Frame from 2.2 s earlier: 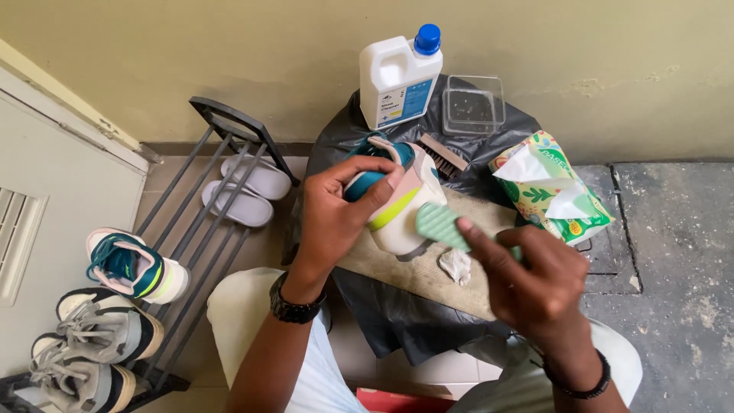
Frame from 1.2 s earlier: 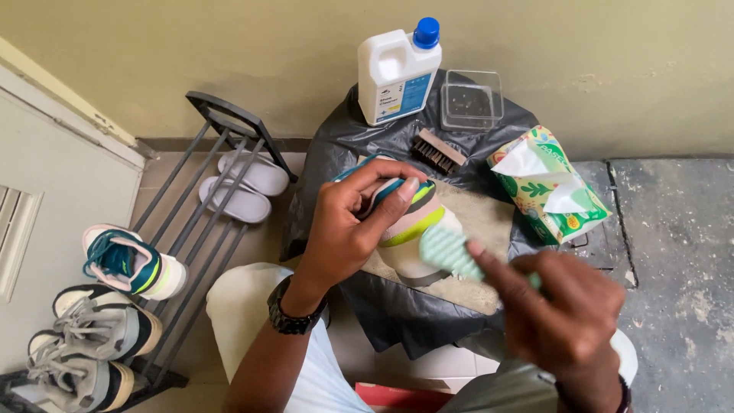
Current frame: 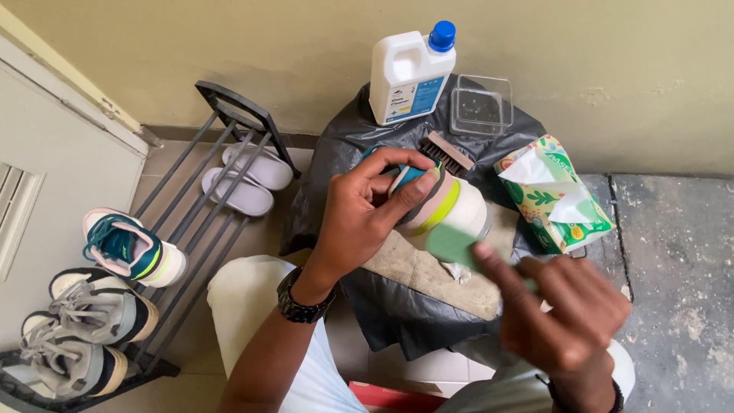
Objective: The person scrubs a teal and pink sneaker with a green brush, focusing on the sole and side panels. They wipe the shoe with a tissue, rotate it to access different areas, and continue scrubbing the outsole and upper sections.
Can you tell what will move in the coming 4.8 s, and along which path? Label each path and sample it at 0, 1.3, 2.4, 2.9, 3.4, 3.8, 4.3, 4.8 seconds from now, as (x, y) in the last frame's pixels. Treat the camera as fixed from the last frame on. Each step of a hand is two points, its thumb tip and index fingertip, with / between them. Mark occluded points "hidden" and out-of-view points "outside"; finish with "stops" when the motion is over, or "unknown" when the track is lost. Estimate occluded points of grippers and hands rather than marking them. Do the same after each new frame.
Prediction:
teal and pink sneaker: (438, 204) (430, 235) (420, 224) (429, 218) (423, 207) (418, 203) stops
green scrub brush: (468, 252) (546, 234) (532, 194) (493, 218) (487, 205) (488, 195) (444, 236) (468, 207)
left hand: (427, 184)/(428, 173) (441, 222)/(433, 166) (454, 159)/(430, 169) (460, 152)/(446, 158) (455, 154)/(448, 141) (448, 149)/(445, 144) (437, 148)/(436, 142) (432, 154)/(432, 149)
right hand: (512, 259)/(481, 248) (587, 241)/(567, 232) (550, 209)/(548, 190) (525, 221)/(504, 221) (515, 214)/(495, 212) (512, 205)/(494, 196) (477, 239)/(454, 240) (493, 216)/(477, 215)

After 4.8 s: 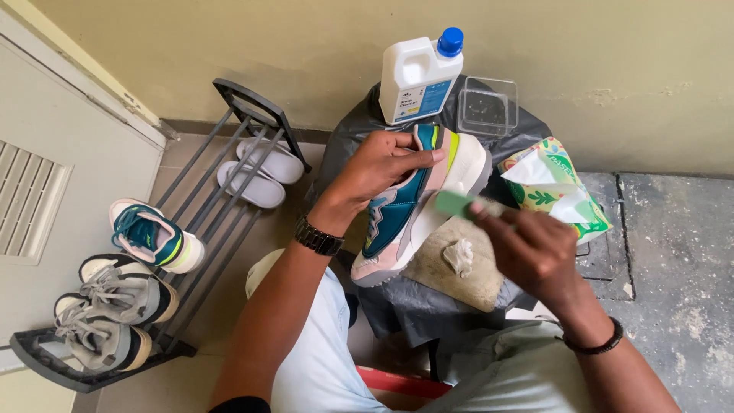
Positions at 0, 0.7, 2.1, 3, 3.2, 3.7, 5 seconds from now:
teal and pink sneaker: (416, 204) (414, 202) (418, 201) (418, 200) (412, 204) (409, 203) (411, 188)
green scrub brush: (464, 208) (468, 214) (479, 204) (438, 233) (484, 191) (463, 218) (484, 222)
left hand: (433, 159)/(434, 153) (427, 154)/(429, 152) (433, 145)/(414, 153) (433, 144)/(412, 158) (437, 155)/(405, 163) (439, 162)/(409, 165) (415, 136)/(396, 152)
right hand: (487, 217)/(472, 216) (493, 221)/(468, 215) (489, 214)/(473, 207) (461, 232)/(439, 227) (498, 194)/(494, 186) (486, 220)/(470, 221) (449, 267)/(464, 245)

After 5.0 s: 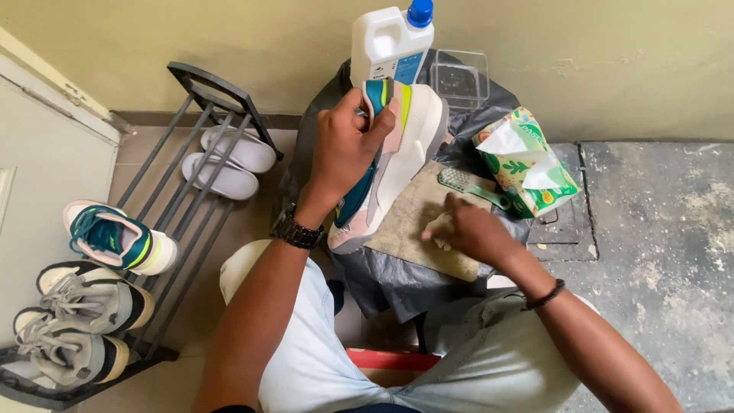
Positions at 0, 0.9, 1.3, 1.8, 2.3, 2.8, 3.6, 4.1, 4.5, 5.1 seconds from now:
teal and pink sneaker: (392, 161) (396, 164) (387, 160) (388, 161) (418, 157) (427, 161) (425, 159) (414, 148) (413, 145) (414, 142)
crumpled white tissue: (439, 231) (449, 94) (426, 121) (432, 106) (489, 97) (499, 132) (458, 190) (436, 184) (382, 197) (383, 202)
left hand: (393, 105)/(375, 125) (406, 115)/(373, 132) (394, 105)/(377, 123) (403, 110)/(385, 122) (419, 144)/(400, 140) (429, 146)/(395, 150) (433, 137)/(414, 142) (415, 115)/(398, 128) (411, 109)/(395, 122) (409, 107)/(393, 122)
right hand: (432, 240)/(445, 218) (456, 95)/(452, 72) (437, 129)/(422, 120) (452, 101)/(433, 97) (505, 88)/(484, 71) (498, 146)/(504, 118) (443, 203)/(437, 209) (444, 198)/(431, 191) (385, 208)/(381, 206) (385, 215)/(383, 212)

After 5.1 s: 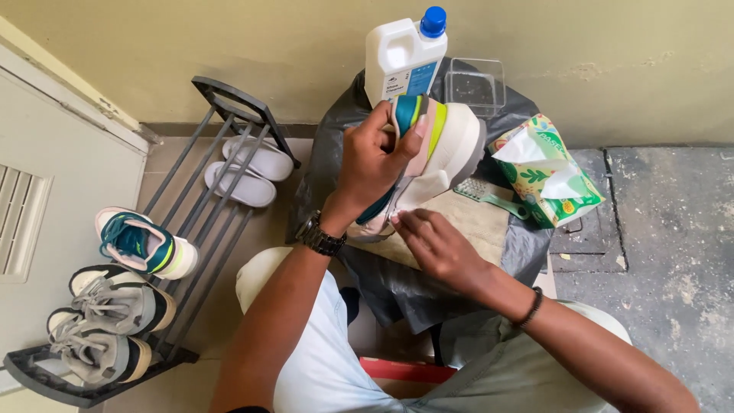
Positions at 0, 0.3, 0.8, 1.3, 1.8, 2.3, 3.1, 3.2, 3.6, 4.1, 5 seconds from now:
teal and pink sneaker: (427, 158) (421, 161) (459, 182) (400, 218) (404, 209) (388, 211) (371, 198) stops
crumpled white tissue: (396, 217) (437, 223) (587, 192) (525, 199) (423, 234) (450, 221) (419, 235) (430, 226) (418, 224) stops
left hand: (421, 124)/(406, 138) (423, 123)/(405, 137) (448, 187)/(455, 163) (401, 159)/(384, 182) (412, 158)/(392, 182) (394, 152)/(379, 173) (361, 135)/(368, 150) (361, 134)/(368, 151) (352, 132)/(357, 154) stops
right hand: (398, 230)/(396, 227) (449, 228)/(442, 209) (607, 212)/(615, 187) (534, 213)/(534, 197) (448, 272)/(411, 244) (463, 246)/(449, 227) (421, 259)/(421, 261) (433, 247)/(426, 246) (416, 250)/(411, 251) (417, 252)/(405, 247) (407, 238)/(413, 216)

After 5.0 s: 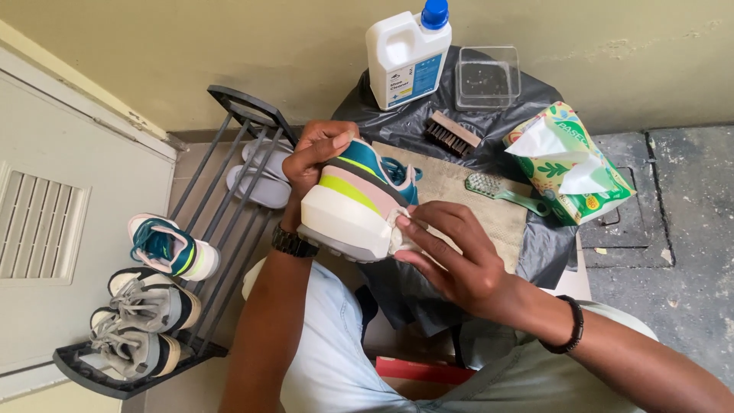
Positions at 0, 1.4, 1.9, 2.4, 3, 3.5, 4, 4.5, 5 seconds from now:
teal and pink sneaker: (359, 201) (357, 196) (356, 194) (357, 187) (358, 187) (357, 185) (385, 221) (411, 188) (415, 188)
crumpled white tissue: (400, 231) (407, 236) (421, 242) (414, 228) (410, 253) (414, 233) (494, 162) (483, 160) (483, 160)
left hand: (343, 138)/(348, 159) (332, 129)/(344, 152) (328, 128)/(335, 150) (325, 122)/(330, 142) (326, 119)/(332, 139) (324, 129)/(327, 149) (374, 170)/(373, 188) (474, 289)/(462, 273) (487, 281)/(470, 269)
right hand: (396, 246)/(399, 225) (415, 256)/(401, 250) (426, 255)/(405, 246) (414, 237)/(420, 230) (415, 258)/(422, 262) (423, 236)/(419, 234) (511, 178)/(501, 159) (468, 198)/(468, 213) (472, 203)/(479, 205)

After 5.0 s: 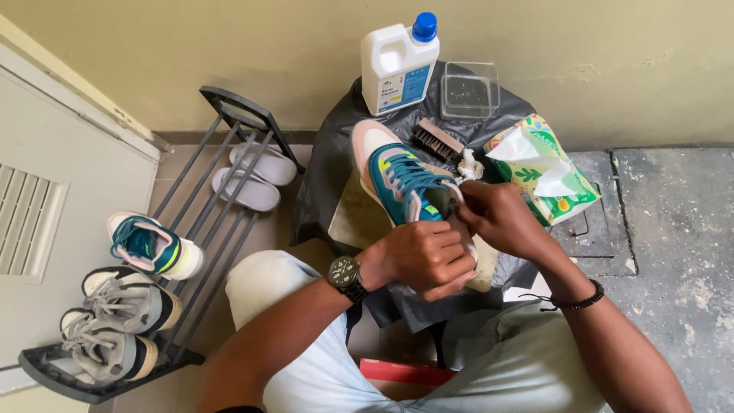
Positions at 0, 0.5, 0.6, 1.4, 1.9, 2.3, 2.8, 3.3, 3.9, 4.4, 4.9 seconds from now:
teal and pink sneaker: (406, 190) (428, 161) (420, 160) (447, 152) (448, 104) (517, 128) (529, 209) (409, 150) (349, 136) (377, 159) (408, 185)
green scrub brush: hidden hidden hidden hidden hidden hidden hidden (482, 196) (475, 197) (481, 228) (477, 246)
left hand: (472, 275)/(457, 265) (303, 101)/(324, 72) (305, 100)/(346, 64) (362, 143)/(349, 96) (337, 124)/(334, 73) (402, 158)/(527, 202) (416, 195)/(525, 211) (339, 160)/(404, 150) (289, 149)/(337, 131) (321, 167)/(368, 149) (367, 191)/(415, 189)
right hand: (458, 207)/(464, 209) (489, 179)/(485, 173) (478, 181)/(474, 178) (544, 134)/(494, 146) (535, 156)/(501, 119) (576, 146)/(539, 94) (508, 176)/(493, 130) (492, 211)/(493, 198) (505, 207)/(499, 201) (443, 247)/(461, 194) (429, 249)/(476, 208)

